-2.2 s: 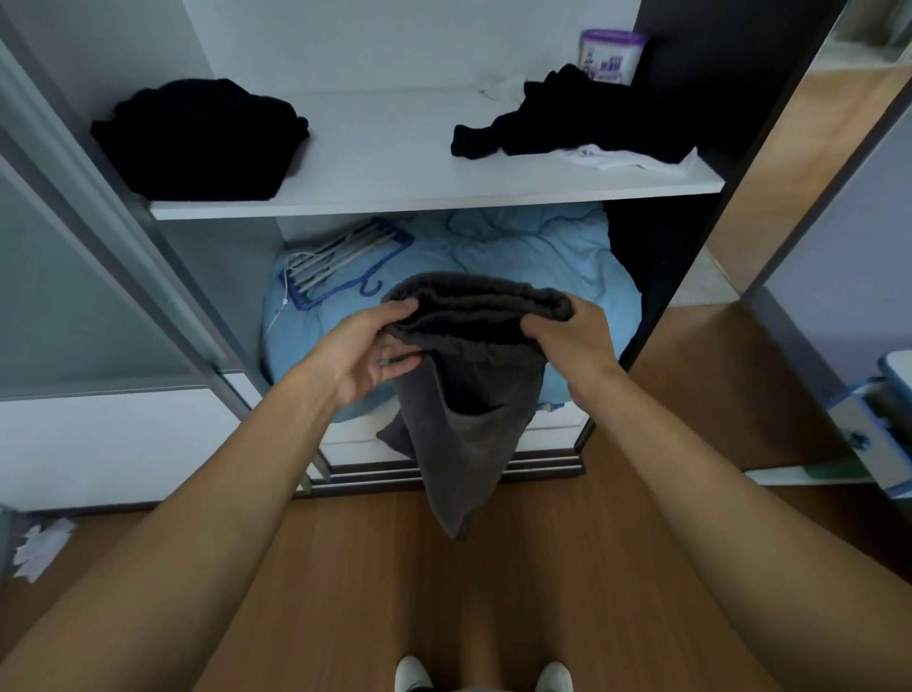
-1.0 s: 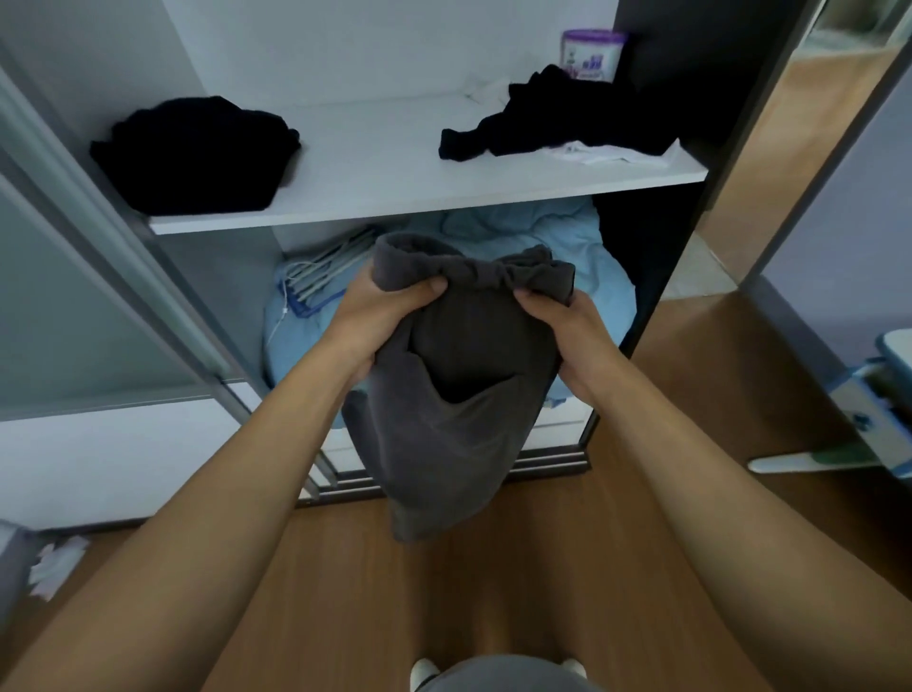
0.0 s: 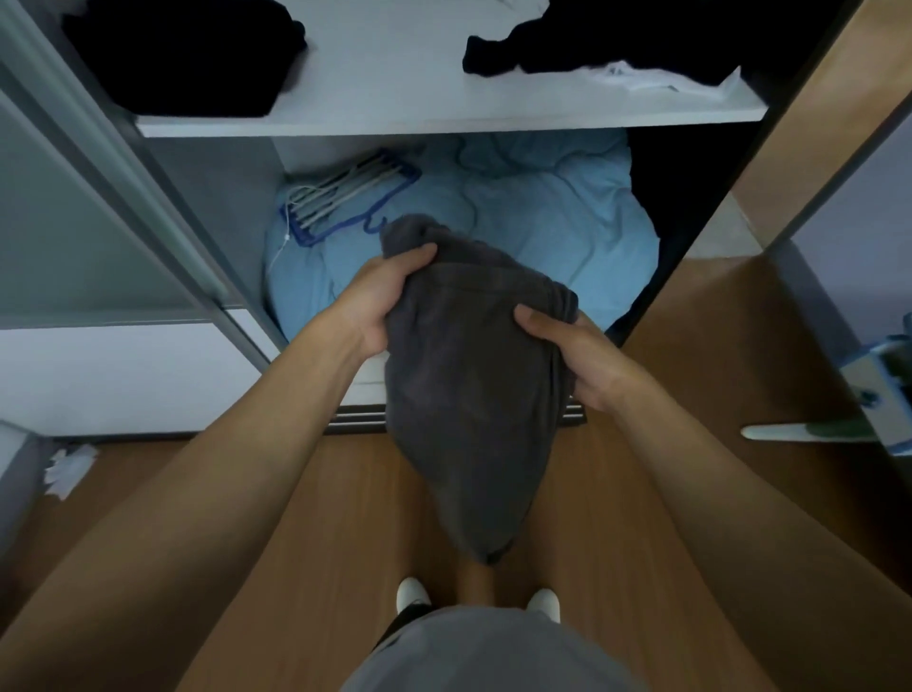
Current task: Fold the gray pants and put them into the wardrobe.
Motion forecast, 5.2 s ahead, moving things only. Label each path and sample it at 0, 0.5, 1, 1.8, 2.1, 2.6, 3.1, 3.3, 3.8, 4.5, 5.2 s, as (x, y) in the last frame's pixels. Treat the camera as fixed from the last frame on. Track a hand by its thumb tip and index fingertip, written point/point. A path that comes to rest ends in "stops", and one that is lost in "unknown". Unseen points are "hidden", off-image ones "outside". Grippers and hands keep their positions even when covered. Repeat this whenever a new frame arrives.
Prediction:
gray pants: (477, 374) (474, 360) (482, 375) (493, 398) (489, 390) (472, 382) (465, 368) (462, 366) (443, 358) (448, 413) (432, 406)
left hand: (436, 247)/(443, 260) (406, 328)/(435, 336) (444, 291)/(455, 295) (358, 370)/(384, 394) (446, 366)/(473, 377) (439, 288)/(461, 307) (399, 306)/(421, 308) (377, 291)/(406, 291) (370, 262)/(397, 276) (383, 370)/(385, 337) (386, 386)/(384, 335)
right hand: (510, 312)/(502, 301) (514, 272)/(488, 284) (549, 312)/(513, 324) (522, 305)/(505, 311) (516, 311)/(490, 314) (500, 337)/(491, 339) (506, 304)/(486, 305) (517, 312)/(505, 309) (498, 322)/(485, 311) (501, 355)/(508, 341) (485, 350)/(488, 334)

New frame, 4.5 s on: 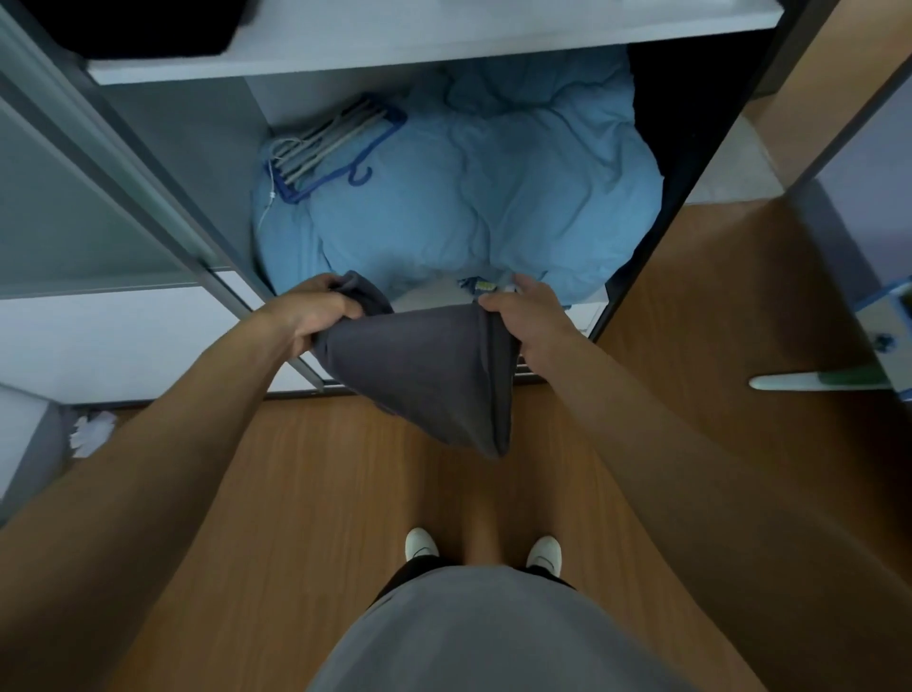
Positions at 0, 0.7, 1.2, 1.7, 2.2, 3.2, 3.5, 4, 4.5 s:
gray pants: (428, 364) (411, 357) (407, 303) (488, 324) (524, 302) (476, 386) (434, 378) (351, 372) (352, 359)
left hand: (358, 322)/(361, 289) (362, 338)/(360, 287) (341, 266)/(336, 234) (451, 318)/(446, 284) (476, 253)/(506, 256) (419, 358)/(431, 346) (369, 338)/(339, 297) (313, 302)/(330, 268) (302, 345)/(302, 303)
right hand: (479, 302)/(489, 289) (462, 297)/(466, 281) (451, 231)/(458, 227) (502, 202)/(506, 199) (611, 224)/(597, 242) (515, 312)/(512, 321) (486, 330)/(505, 315) (415, 377)/(428, 352) (373, 323)/(382, 305)

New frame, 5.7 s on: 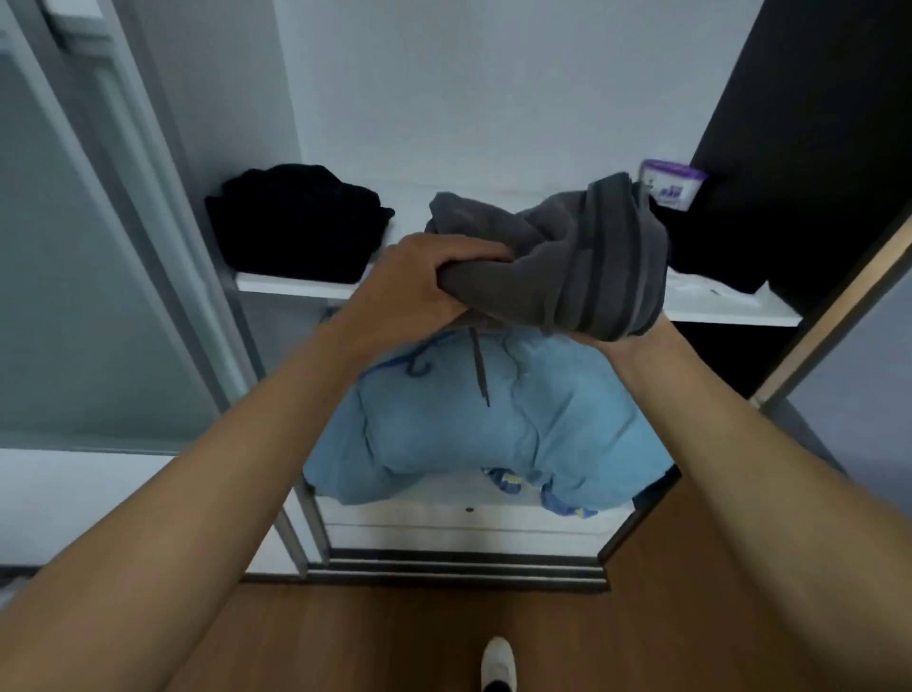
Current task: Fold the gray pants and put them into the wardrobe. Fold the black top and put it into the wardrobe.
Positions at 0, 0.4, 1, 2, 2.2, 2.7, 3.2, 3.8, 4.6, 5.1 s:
gray pants: (553, 260) (473, 171) (456, 249) (440, 237) stops
black top: (708, 250) (708, 250) (708, 250) (708, 250) (673, 191) (710, 173) (769, 99) (673, 157) (648, 388) (624, 545)
left hand: (492, 302)/(517, 253) (432, 214)/(451, 183) (442, 211)/(422, 206) (582, 228)/(550, 224) (618, 207)/(573, 220) (621, 167)/(627, 179) (680, 128)/(663, 108) (522, 149)/(538, 158) (552, 373)/(557, 376) (457, 411)/(464, 428)

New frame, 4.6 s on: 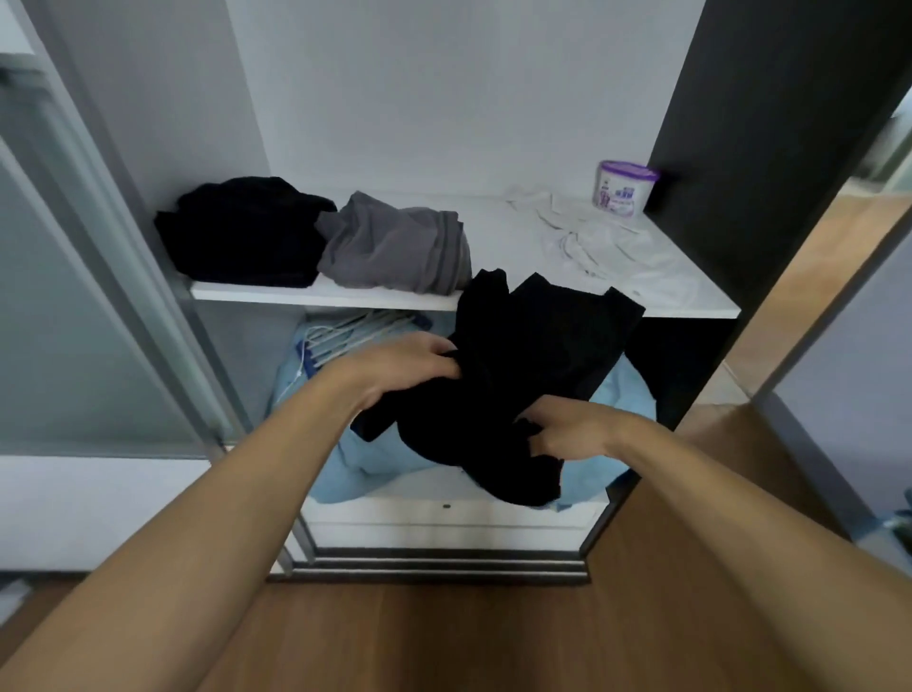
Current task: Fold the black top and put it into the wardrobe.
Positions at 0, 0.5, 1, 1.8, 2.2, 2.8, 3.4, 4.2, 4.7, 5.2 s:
black top: (506, 382) (474, 523) (491, 509) (511, 504) (545, 529) (537, 504) (514, 511) (513, 513) (516, 534) (512, 536)
left hand: (463, 372)/(470, 375) (386, 411)/(391, 427) (437, 418)/(451, 425) (471, 444)/(472, 415) (513, 489)/(521, 492) (515, 522)/(536, 480) (476, 414)/(469, 429) (443, 493)/(440, 491) (521, 458)/(526, 466) (532, 400)/(540, 426)
right hand: (526, 448)/(515, 457) (558, 421)/(550, 423) (584, 445)/(577, 446) (539, 421)/(523, 427) (559, 427)/(547, 434) (586, 428)/(574, 435) (613, 425)/(607, 444) (619, 423)/(610, 420) (560, 447)/(566, 472) (544, 429)/(552, 427)

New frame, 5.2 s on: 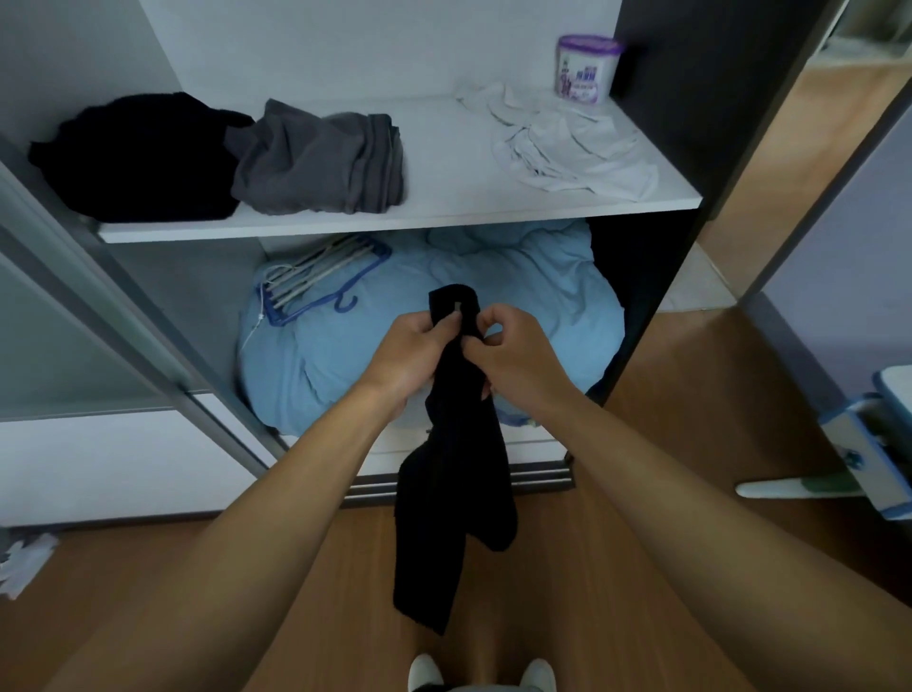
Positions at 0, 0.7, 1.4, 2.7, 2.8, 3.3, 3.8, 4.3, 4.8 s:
black top: (456, 449) (458, 377) (473, 432) (476, 440) (483, 439) (436, 431) (361, 416) (393, 455) (399, 472)
left hand: (455, 312)/(467, 339) (431, 271)/(443, 297) (473, 324)/(475, 314) (385, 429)/(392, 438) (406, 437)/(413, 441) (327, 384)/(335, 403) (266, 356)/(287, 359) (294, 460)/(300, 462) (283, 440)/(297, 440)
right hand: (466, 340)/(474, 338) (502, 277)/(512, 277) (486, 314)/(453, 288) (439, 302)/(425, 307) (434, 309)/(418, 313) (471, 323)/(454, 322) (341, 325)/(393, 336) (332, 369)/(336, 377) (393, 383)/(376, 386)

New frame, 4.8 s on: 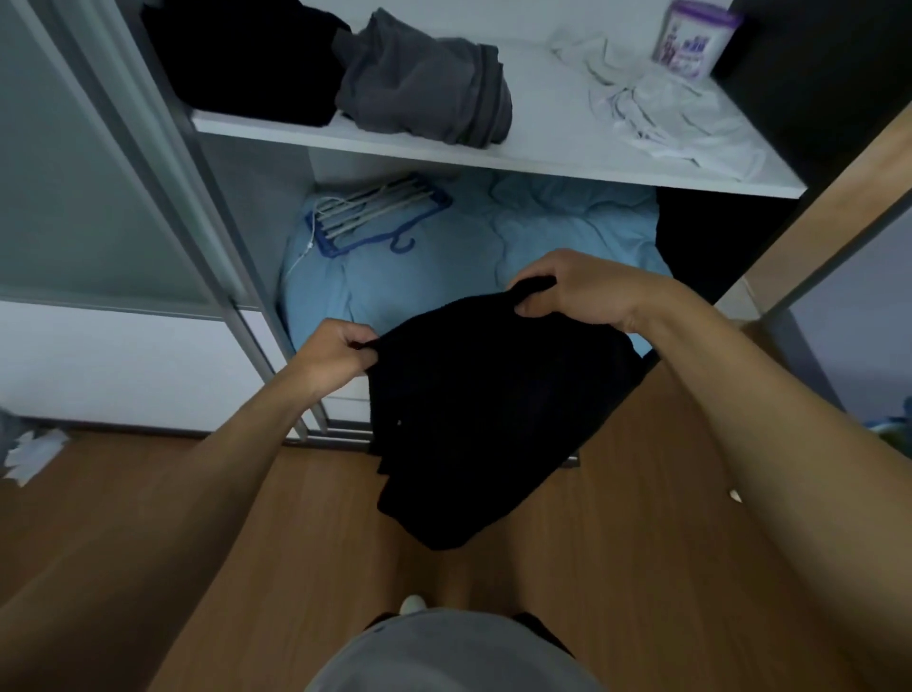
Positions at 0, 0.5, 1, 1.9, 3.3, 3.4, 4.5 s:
black top: (492, 402) (458, 357) (473, 330) (432, 382) (483, 416) (494, 413) (443, 397)
left hand: (366, 357)/(384, 359) (379, 403)/(369, 400) (426, 423)/(425, 419) (254, 350)/(272, 338) (432, 341)/(456, 344) (420, 333)/(458, 331) (422, 316)/(438, 326)
right hand: (513, 310)/(497, 310) (507, 236)/(510, 246) (486, 195)/(476, 204) (429, 300)/(468, 331) (423, 338)/(456, 353) (433, 334)/(462, 350) (497, 359)/(492, 351)

